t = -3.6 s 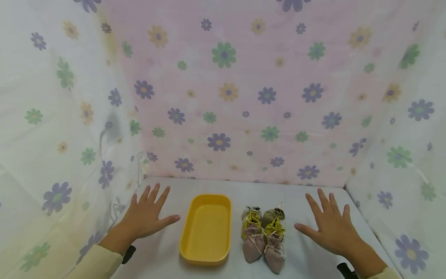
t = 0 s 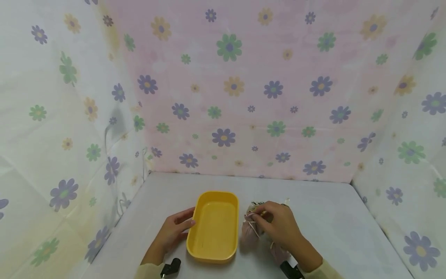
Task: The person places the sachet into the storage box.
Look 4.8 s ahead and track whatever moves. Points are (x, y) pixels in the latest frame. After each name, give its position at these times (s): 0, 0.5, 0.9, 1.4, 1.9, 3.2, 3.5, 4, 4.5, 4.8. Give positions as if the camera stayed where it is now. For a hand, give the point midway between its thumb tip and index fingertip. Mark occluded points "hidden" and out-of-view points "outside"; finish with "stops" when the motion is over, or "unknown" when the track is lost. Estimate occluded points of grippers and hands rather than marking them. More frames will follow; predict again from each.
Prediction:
pink drawstring sachet: (249, 231) (240, 220) (232, 213) (219, 208) (213, 206) (207, 207) stops
right hand: (248, 216) (238, 205) (230, 200) (215, 195) (209, 195) (205, 196) (208, 196) (216, 200) (230, 207) (241, 211)

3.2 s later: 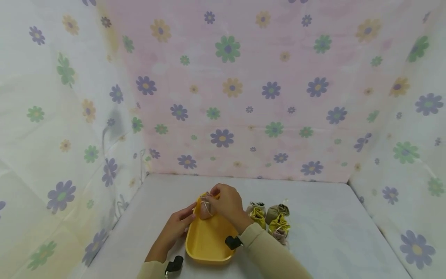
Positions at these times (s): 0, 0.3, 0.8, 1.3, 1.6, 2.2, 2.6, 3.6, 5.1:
pink drawstring sachet: (281, 238) (281, 238) (281, 238) (281, 238) (281, 238) (281, 238) (281, 238) (286, 254) (276, 256)
right hand: (204, 197) (207, 197) (215, 201) (229, 208) (240, 212) (256, 221) (266, 229) (272, 233) (268, 234)

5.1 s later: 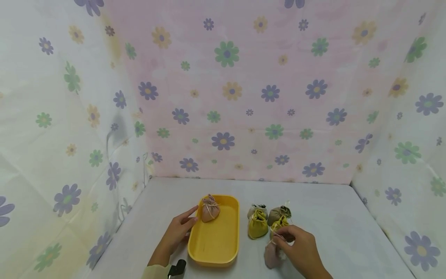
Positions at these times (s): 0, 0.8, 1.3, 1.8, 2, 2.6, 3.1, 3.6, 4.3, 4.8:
pink drawstring sachet: (272, 253) (262, 245) (256, 238) (253, 232) (251, 230) (247, 225) (242, 220) (236, 212) (230, 208) (229, 208)
right hand: (270, 236) (260, 228) (255, 221) (251, 217) (249, 216) (243, 208) (237, 202) (232, 196) (224, 193) (222, 194)

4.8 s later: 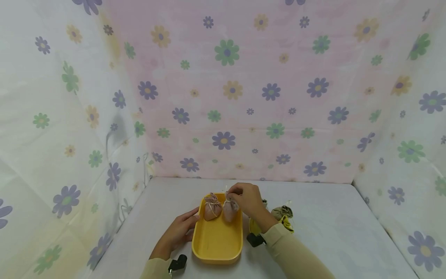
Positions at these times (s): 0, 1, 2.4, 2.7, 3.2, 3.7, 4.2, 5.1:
yellow drawstring sachet: (254, 227) (254, 227) (254, 227) (254, 227) (254, 224) (254, 222) (250, 220) (247, 213)
right hand: (223, 194) (222, 197) (245, 203) (247, 207) (247, 209) (248, 211) (249, 208) (246, 200)

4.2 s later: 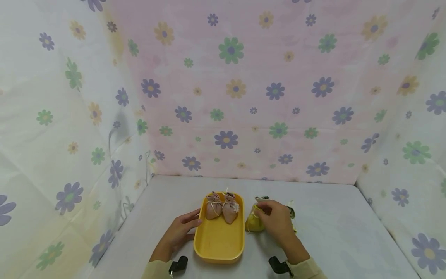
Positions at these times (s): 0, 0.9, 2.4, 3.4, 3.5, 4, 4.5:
yellow drawstring sachet: (254, 220) (253, 213) (230, 213) (215, 219) (214, 219) (213, 222) (212, 222)
right hand: (251, 208) (249, 199) (225, 199) (209, 206) (208, 205) (207, 209) (208, 210)

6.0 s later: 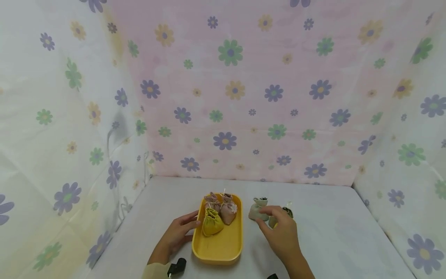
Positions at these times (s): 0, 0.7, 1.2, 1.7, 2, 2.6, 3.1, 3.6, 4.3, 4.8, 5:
yellow drawstring sachet: (283, 233) (283, 233) (282, 233) (280, 234) (279, 235) (275, 233) (270, 229) (264, 225) (259, 219) (255, 215) (253, 214)
right hand: (254, 216) (274, 219) (277, 222) (279, 224) (277, 228) (275, 225) (271, 222) (265, 218) (260, 213) (256, 208) (254, 206)

